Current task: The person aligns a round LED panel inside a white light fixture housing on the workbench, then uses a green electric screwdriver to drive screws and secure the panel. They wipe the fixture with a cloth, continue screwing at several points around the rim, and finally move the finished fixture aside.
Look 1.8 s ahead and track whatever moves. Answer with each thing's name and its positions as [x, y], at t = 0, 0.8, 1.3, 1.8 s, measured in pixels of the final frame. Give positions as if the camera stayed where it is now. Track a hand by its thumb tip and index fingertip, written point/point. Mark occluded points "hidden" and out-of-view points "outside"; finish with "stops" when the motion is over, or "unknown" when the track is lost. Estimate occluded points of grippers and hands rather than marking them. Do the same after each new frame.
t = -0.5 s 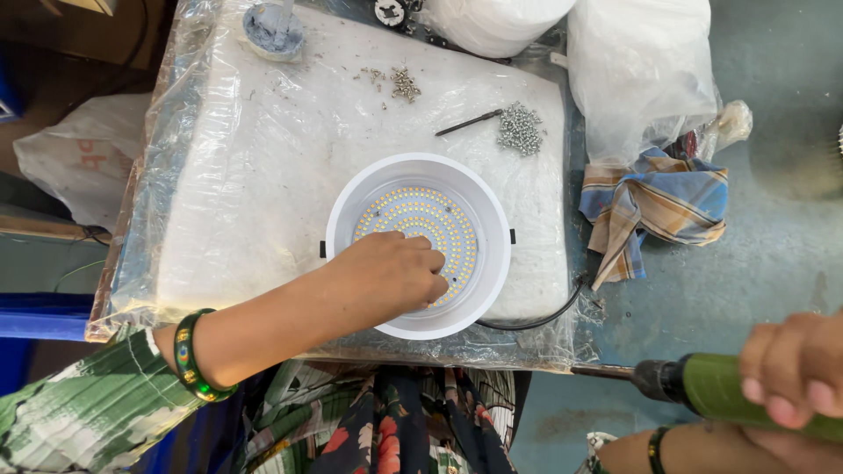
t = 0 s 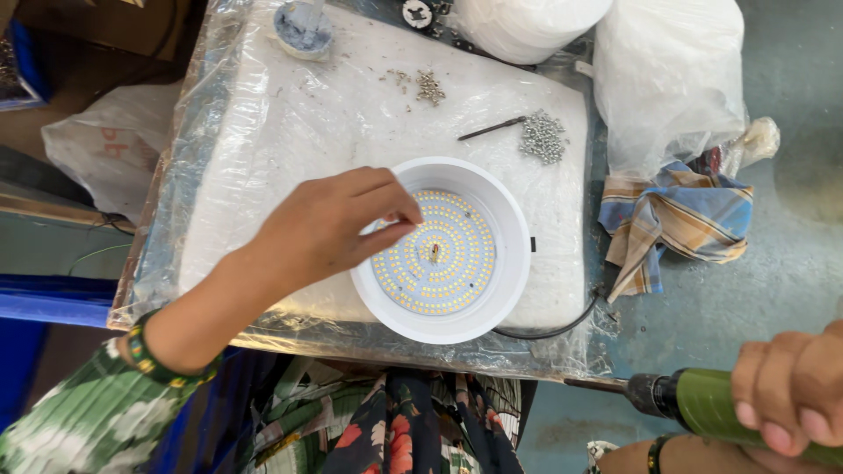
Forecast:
left hand: [411, 234]/[406, 225] [382, 203]/[388, 188] [397, 236]/[398, 216] [371, 203]/[378, 191]

